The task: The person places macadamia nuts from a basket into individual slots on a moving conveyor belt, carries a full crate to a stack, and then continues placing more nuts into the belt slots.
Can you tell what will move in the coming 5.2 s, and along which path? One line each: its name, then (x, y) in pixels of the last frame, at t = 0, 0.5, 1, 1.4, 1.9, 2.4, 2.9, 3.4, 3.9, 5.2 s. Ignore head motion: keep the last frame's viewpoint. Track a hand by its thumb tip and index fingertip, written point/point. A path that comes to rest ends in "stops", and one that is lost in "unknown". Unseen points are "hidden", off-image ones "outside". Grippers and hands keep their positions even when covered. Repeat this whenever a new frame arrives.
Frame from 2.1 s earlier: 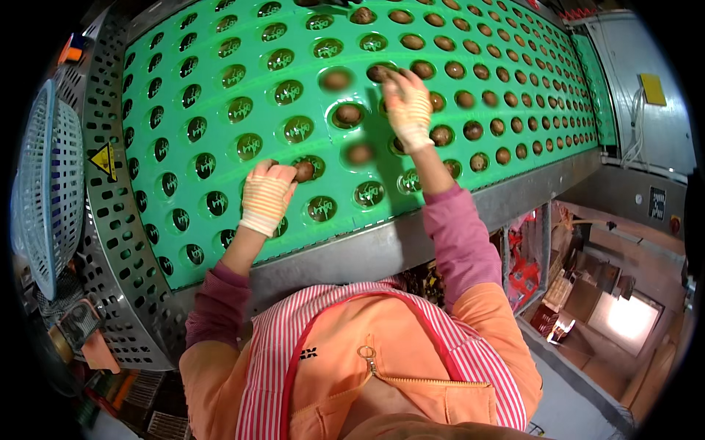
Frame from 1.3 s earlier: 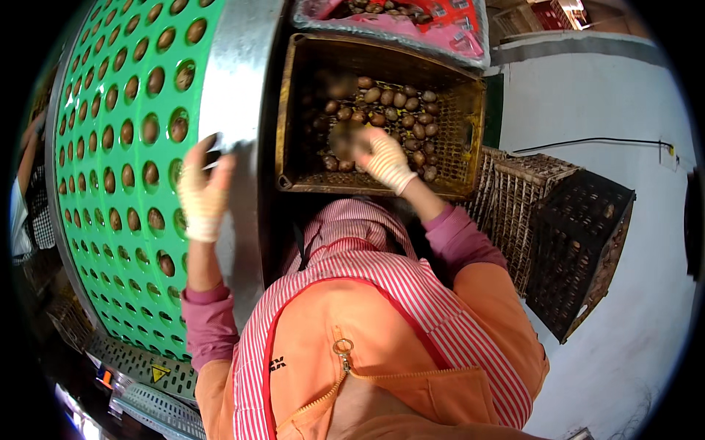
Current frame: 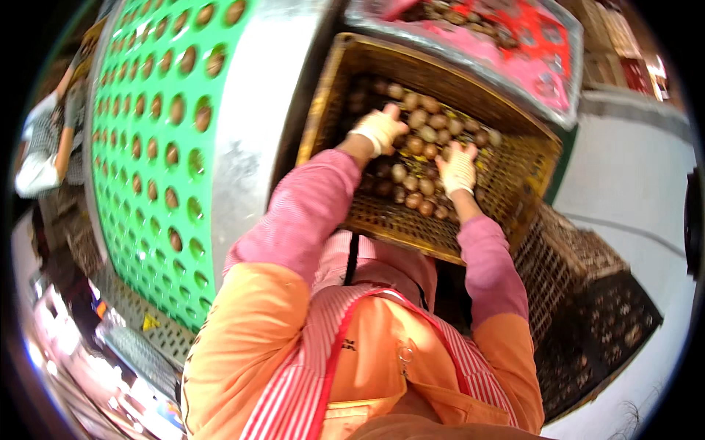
handful of brown nuts: (391, 129) (348, 135) (199, 253) (163, 219) (148, 212) hidden hidden hidden hidden hidden
handful of brown nuts: (456, 156) (411, 155) (200, 210) (204, 152) (200, 282) hidden hidden hidden hidden hidden
handful of brown nuts: hidden hidden hidden hidden hidden hidden hidden (402, 133) (410, 145) (180, 290)
handful of brown nuts: hidden hidden hidden hidden hidden hidden hidden (469, 144) (450, 143) (170, 239)
left hand: (387, 152)/(401, 132) (364, 163)/(357, 109) (201, 256)/(196, 240) (166, 219)/(156, 213) (155, 216)/(145, 204) (218, 245)/(208, 231) (210, 236)/(198, 218) (397, 173)/(420, 147) (408, 156)/(430, 153) (168, 297)/(169, 275)
right hand: (439, 159)/(453, 144) (422, 125)/(405, 112) (206, 229)/(200, 205) (202, 162)/(191, 134) (211, 288)/(200, 292) (208, 212)/(206, 208) (360, 178)/(360, 158) (456, 156)/(463, 130) (438, 155)/(446, 128) (186, 251)/(162, 239)

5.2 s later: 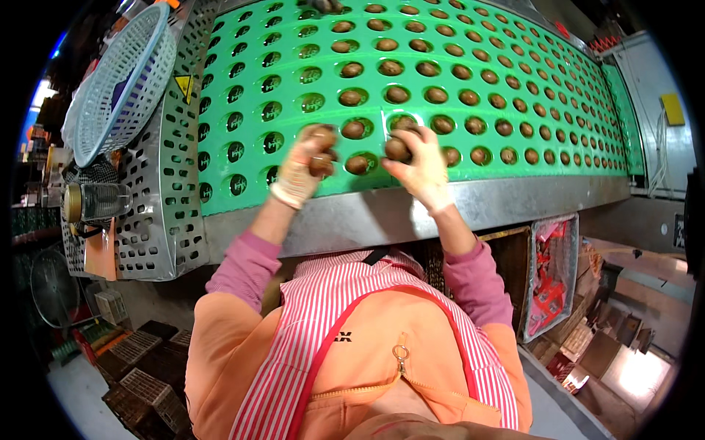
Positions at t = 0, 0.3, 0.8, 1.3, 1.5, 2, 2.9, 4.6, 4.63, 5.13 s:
handful of brown nuts: (321, 151) (271, 144) (272, 86) hidden hidden hidden hidden hidden hidden hidden
handful of brown nuts: (400, 144) (325, 130) (302, 78) hidden hidden hidden hidden hidden hidden hidden
handful of brown nuts: hidden hidden hidden hidden hidden hidden (436, 238) (233, 129) (232, 126) (221, 102)
handful of brown nuts: hidden hidden hidden hidden hidden hidden (462, 276) (454, 192) stops
left hand: (313, 137)/(327, 129) (279, 142)/(277, 136) (281, 82)/(272, 73) (261, 110)/(262, 101) (305, 126)/(310, 112) (347, 124)/(347, 102) (434, 250)/(443, 245) (243, 132)/(228, 121) (240, 127)/(226, 118) (239, 90)/(230, 83)
right hand: (387, 163)/(395, 133) (335, 141)/(325, 125) (306, 87)/(294, 77) (399, 137)/(397, 122) (436, 183)/(438, 169) (459, 267)/(462, 260) (454, 272)/(464, 271) (474, 195)/(447, 176) (474, 196)/(447, 176) (473, 194)/(453, 177)

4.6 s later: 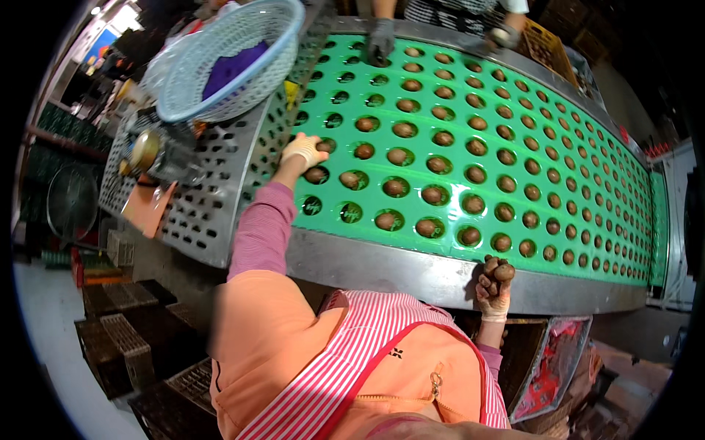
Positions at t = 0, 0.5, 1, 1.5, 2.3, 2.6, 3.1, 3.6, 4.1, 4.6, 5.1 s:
handful of brown nuts: (319, 147) (317, 121) hidden hidden hidden hidden hidden hidden hidden hidden hidden
handful of brown nuts: (496, 274) (498, 275) (356, 209) (339, 198) hidden hidden hidden hidden hidden hidden hidden
left hand: (327, 152)/(315, 137) (337, 117)/(330, 107) (290, 185)/(297, 181) (322, 225)/(315, 212) (285, 184)/(288, 169) (322, 179)/(317, 170) (351, 174)/(359, 161) (473, 221)/(483, 195) (501, 295)/(519, 289) stops
right hand: (512, 283)/(494, 259) (513, 281)/(500, 261) (352, 230)/(349, 207) (327, 201)/(329, 189) (470, 265)/(465, 251) (505, 319)/(505, 309) (501, 354)/(503, 348) (452, 393)/(451, 396) (434, 361)/(438, 347) (431, 387)/(429, 380) (443, 343)/(444, 332)

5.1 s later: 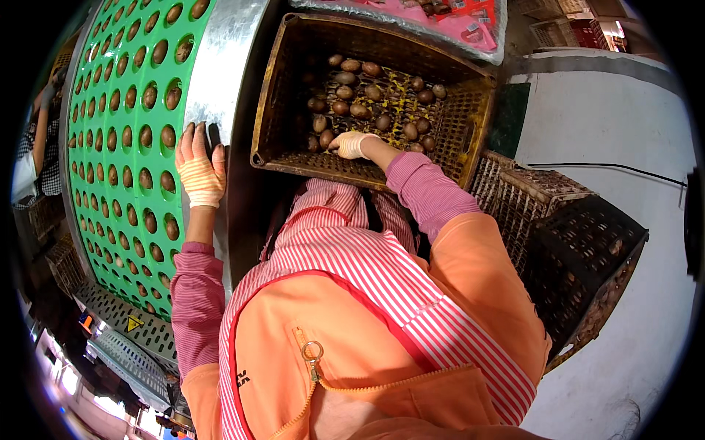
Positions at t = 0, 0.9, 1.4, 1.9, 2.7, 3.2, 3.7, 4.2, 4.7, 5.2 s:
handful of brown nuts: hidden hidden hidden (341, 103) (355, 90) (160, 257) (160, 228) (123, 208) (129, 203) hidden
handful of brown nuts: hidden hidden (429, 95) (415, 99) (396, 92) (291, 90) (174, 166) (134, 169) (172, 221) hidden
left hand: (218, 145)/(200, 125) (219, 147)/(202, 126) (239, 126)/(225, 102) (360, 125)/(351, 98) (365, 102)/(352, 79) (154, 264)/(158, 242) (153, 228)/(154, 217) (125, 204)/(123, 200) (138, 207)/(129, 200) (135, 179)/(133, 166)
right hand: (340, 154)/(330, 149) (400, 157)/(394, 156) (421, 89)/(433, 83) (402, 93)/(419, 89) (383, 94)/(394, 79) (280, 79)/(278, 65) (178, 161)/(168, 166) (139, 177)/(130, 168) (188, 223)/(173, 222) (289, 123)/(288, 112)

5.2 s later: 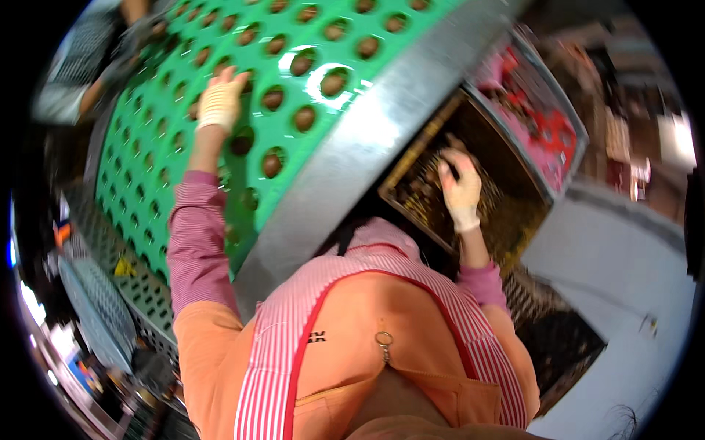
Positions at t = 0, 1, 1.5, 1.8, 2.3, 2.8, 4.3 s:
handful of brown nuts: hidden (414, 169) (397, 165) (446, 173) (295, 168) (195, 192) hidden
handful of brown nuts: hidden (452, 188) (448, 187) (466, 183) (331, 133) (209, 140) hidden
left hand: (233, 92)/(239, 78) (402, 192)/(427, 185) (401, 178)/(408, 168) (446, 183)/(446, 167) (283, 164)/(292, 136) (208, 197)/(187, 185) (206, 149)/(196, 138)
right hand: (445, 164)/(447, 155) (441, 198)/(444, 180) (444, 201)/(443, 184) (459, 184)/(462, 173) (324, 153)/(321, 123) (230, 145)/(220, 150) (468, 161)/(474, 148)

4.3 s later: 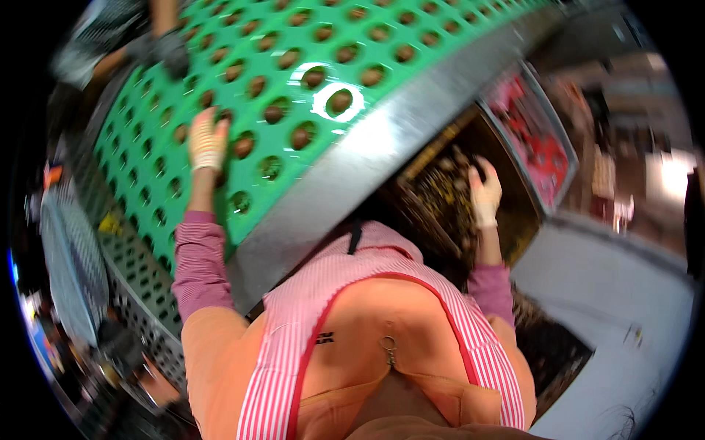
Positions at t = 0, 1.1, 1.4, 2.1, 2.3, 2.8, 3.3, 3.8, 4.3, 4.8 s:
handful of brown nuts: hidden (428, 153) (434, 160) (474, 191) (393, 169) (187, 213) (162, 169) hidden hidden hidden
handful of brown nuts: hidden (463, 178) (458, 176) (447, 164) (442, 164) (481, 160) (317, 142) (245, 191) hidden hidden
left hand: (225, 123)/(218, 110) (438, 167)/(428, 141) (435, 176)/(442, 161) (479, 211)/(480, 183) (413, 187)/(399, 154) (188, 207)/(184, 204) (169, 154)/(157, 153) (168, 187)/(157, 183) (192, 222)/(181, 211) (217, 201)/(208, 202)
right hand: (473, 169)/(478, 158) (453, 174)/(470, 170) (448, 176)/(459, 166) (431, 175)/(440, 163) (429, 171)/(438, 156) (496, 148)/(491, 148) (316, 171)/(298, 132) (258, 198)/(238, 188) (239, 213)/(217, 214) (457, 148)/(460, 139)

